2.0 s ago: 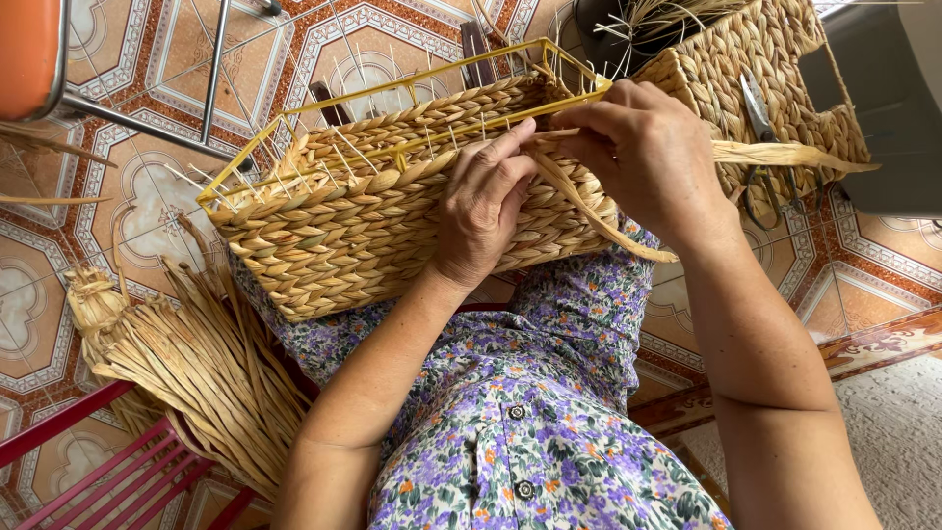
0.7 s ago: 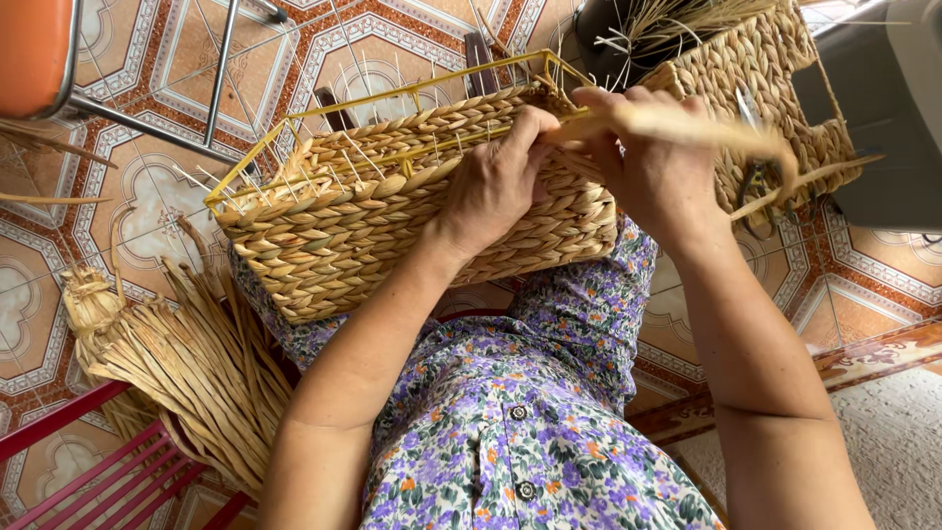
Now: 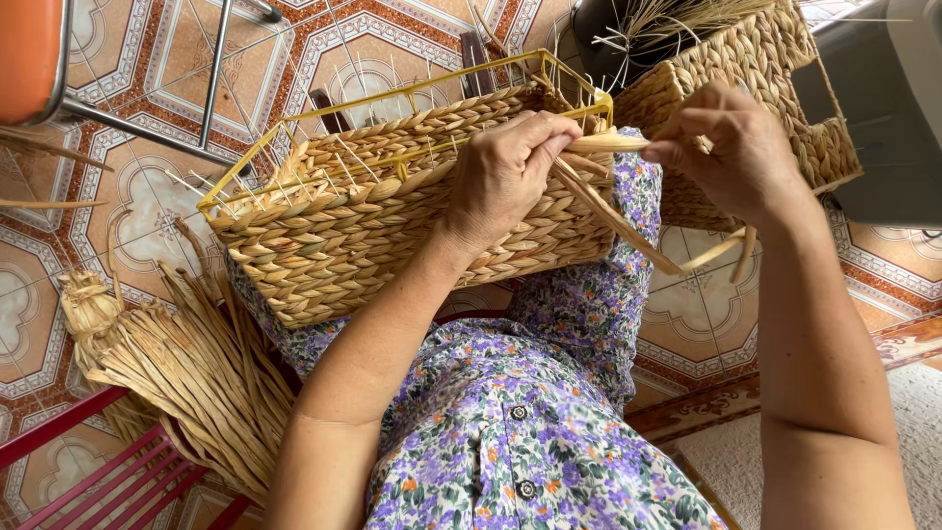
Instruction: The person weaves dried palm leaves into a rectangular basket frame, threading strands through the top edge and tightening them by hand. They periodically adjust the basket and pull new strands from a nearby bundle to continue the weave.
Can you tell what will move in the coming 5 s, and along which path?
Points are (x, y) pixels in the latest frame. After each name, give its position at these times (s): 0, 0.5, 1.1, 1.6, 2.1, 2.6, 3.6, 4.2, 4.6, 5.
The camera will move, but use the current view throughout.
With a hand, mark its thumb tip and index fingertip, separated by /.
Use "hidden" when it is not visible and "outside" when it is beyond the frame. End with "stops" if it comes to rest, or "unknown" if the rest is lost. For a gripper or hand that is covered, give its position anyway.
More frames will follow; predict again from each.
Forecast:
long pale dried palm strand: (662, 262) (735, 244) (727, 124) (771, 98) (753, 91) (651, 161) (681, 195) (734, 92) (738, 88) (655, 171)
shorter tan dried palm strand: (633, 143) (594, 147) (589, 121) (616, 179) (625, 184) (635, 132) (676, 126) (643, 140) (618, 149) (658, 110)
left hand: (573, 137)/(578, 129) (558, 144)/(566, 118) (553, 136)/(567, 123) (586, 121)/(583, 124) (582, 146)/(578, 113) (610, 151)/(607, 140) (587, 169)/(600, 154) (581, 171)/(593, 139) (596, 197)/(599, 158) (601, 145)/(585, 123)
right hand: (642, 156)/(653, 149) (591, 202)/(596, 171) (599, 127)/(601, 105) (609, 152)/(633, 114) (635, 143)/(648, 139) (659, 116)/(673, 121) (732, 123)/(728, 110) (628, 106)/(621, 107) (628, 107)/(642, 95) (688, 100)/(683, 97)

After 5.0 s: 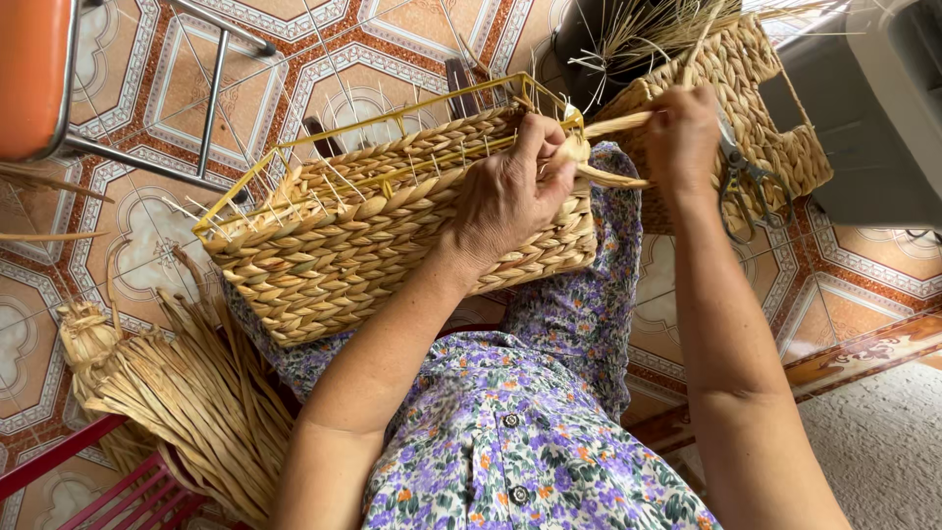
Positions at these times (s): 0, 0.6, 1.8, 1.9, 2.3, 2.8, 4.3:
woven basket with yellow wire frame: (397, 211) (402, 211) (403, 208) (404, 224) (536, 226) (484, 272) (432, 306)
long pale dried palm strand: (621, 180) (682, 208) (633, 58) (630, 48) (643, 193) (606, 302) (467, 315)
shorter tan dried palm strand: (626, 122) (657, 112) (600, 89) (618, 89) (596, 279) (515, 384) (438, 452)
left hand: (570, 157)/(552, 138) (564, 162)/(567, 118) (595, 101)/(569, 105) (581, 120)/(552, 126) (406, 256)/(387, 255) (362, 340)/(319, 321) (364, 331)/(369, 325)
right hand: (658, 112)/(653, 109) (784, 88)/(770, 75) (622, 169)/(624, 144) (648, 158)/(656, 126) (672, 239)/(679, 186) (601, 289)/(622, 237) (508, 307)/(529, 283)

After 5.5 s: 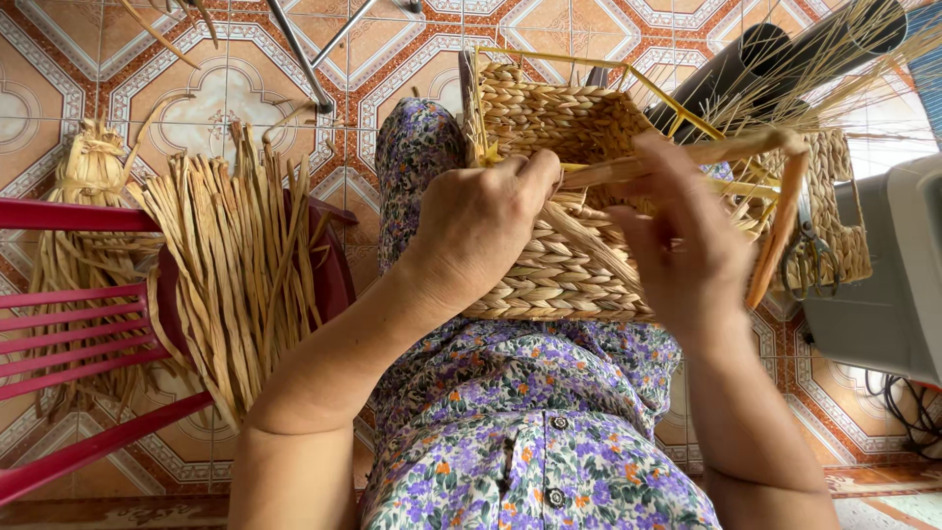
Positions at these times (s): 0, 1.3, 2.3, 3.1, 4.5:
long pale dried palm strand: (596, 247) (745, 228) (670, 260) (561, 221) (625, 249)
shorter tan dried palm strand: (721, 149) (713, 296) (627, 239) (673, 244) (667, 344)
left hand: (546, 173)/(537, 178) (586, 224)/(578, 199) (560, 241)/(573, 225) (548, 253)/(549, 243) (547, 201)/(542, 175)
right hand: (620, 213)/(647, 158) (824, 269)/(824, 232) (604, 166)/(566, 156) (563, 152)/(583, 136) (638, 187)/(629, 188)

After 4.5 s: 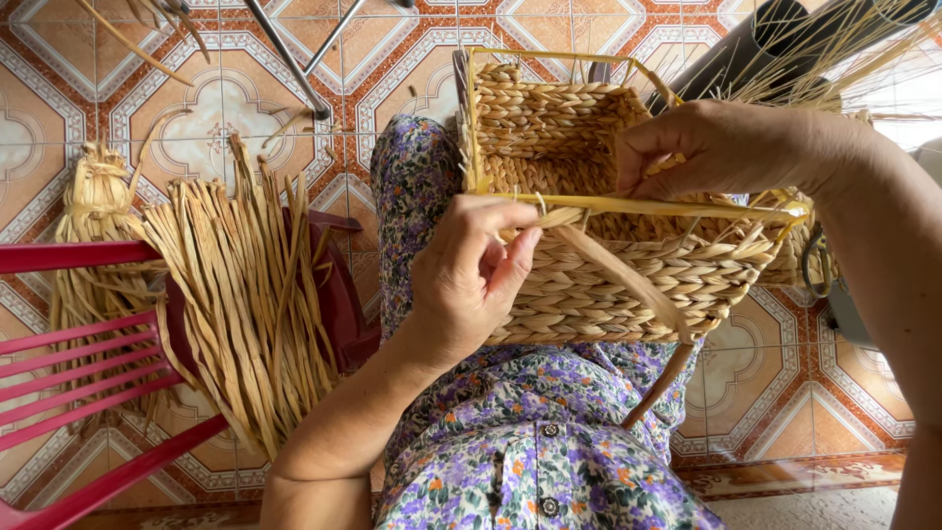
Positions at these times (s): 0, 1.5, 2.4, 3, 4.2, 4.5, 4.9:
long pale dried palm strand: (618, 272) (278, 210) (550, 386) (536, 386) (506, 396) stops
shorter tan dried palm strand: (662, 380) (679, 368) (690, 284) (633, 240) (593, 229) (562, 206) (598, 199)
left hand: (533, 231)/(525, 208) (499, 224)/(501, 217) (515, 249)/(538, 214) (526, 255)/(532, 242) (517, 225)/(512, 219) (512, 215)/(508, 205) (523, 239)/(510, 235)
right hand: (630, 203)/(622, 201) (585, 239)/(621, 225) (575, 205)/(544, 155) (538, 175)/(526, 169) (562, 248)/(580, 213) (573, 225)/(584, 207) (614, 215)/(630, 199)

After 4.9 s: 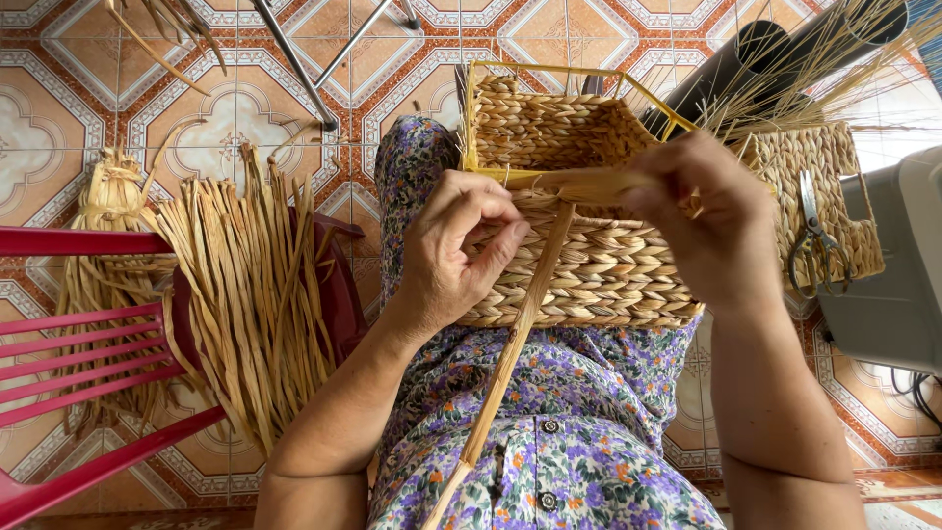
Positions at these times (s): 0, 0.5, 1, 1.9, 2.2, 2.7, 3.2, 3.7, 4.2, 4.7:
long pale dried palm strand: (505, 368) (504, 369) (303, 110) (258, 215) (288, 225) (301, 223) (270, 241) (475, 238) (463, 238) (262, 282)
shorter tan dried palm strand: (596, 185) (405, 284) (389, 297) (520, 345) (523, 335) (518, 332) (409, 138) (362, 234) (464, 211) (477, 212)
left hand: (525, 222)/(512, 218) (517, 230)/(528, 201) (494, 240)/(514, 227) (534, 214)/(529, 198) (444, 205)/(439, 202) (514, 246)/(477, 214) (475, 183)/(472, 192) (495, 229)/(491, 205) (439, 230)/(416, 177) (454, 204)/(449, 205)
right hand: (612, 201)/(626, 186) (556, 253)/(536, 231) (550, 192)/(561, 166) (542, 180)/(542, 171) (544, 187)/(556, 181) (589, 168)/(583, 172) (527, 193)/(535, 183) (503, 203)/(499, 191) (526, 187)/(533, 184) (492, 209)/(490, 193)

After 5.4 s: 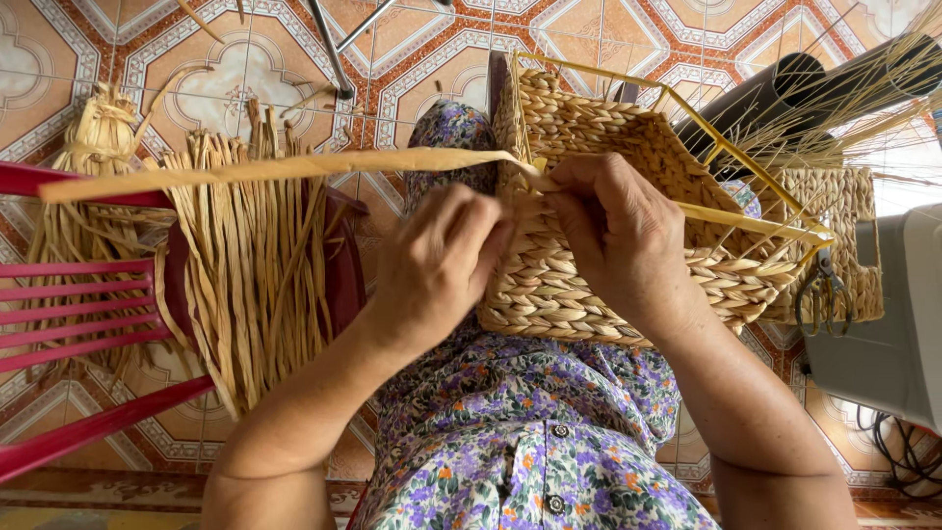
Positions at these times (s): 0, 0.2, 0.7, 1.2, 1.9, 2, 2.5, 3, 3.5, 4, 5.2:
long pale dried palm strand: (294, 165) (333, 146) (365, 154) (378, 327) (410, 327) (434, 283) (524, 230) (544, 180) (523, 188) (481, 189) (302, 242)
shorter tan dried palm strand: (508, 221) (526, 240) (539, 215) hidden hidden hidden (557, 216) (514, 257) stops
left hand: (522, 231)/(505, 217) (505, 221)/(499, 220) (545, 201)/(526, 196) (549, 215)/(535, 202) (557, 218)/(543, 196) (554, 214)/(543, 187) (549, 226)/(539, 196) (507, 203)/(519, 186) (505, 188)/(507, 197) (449, 232)/(446, 168) (449, 205)/(485, 217)
right hand: (557, 193)/(568, 172) (559, 193)/(579, 175) (556, 202)/(566, 187) (615, 117)/(603, 107) (567, 178)/(555, 179) (569, 177)/(555, 183) (582, 162)/(557, 161) (578, 172)/(555, 163) (560, 186)/(546, 174) (565, 186)/(548, 177) (620, 100)/(612, 98)

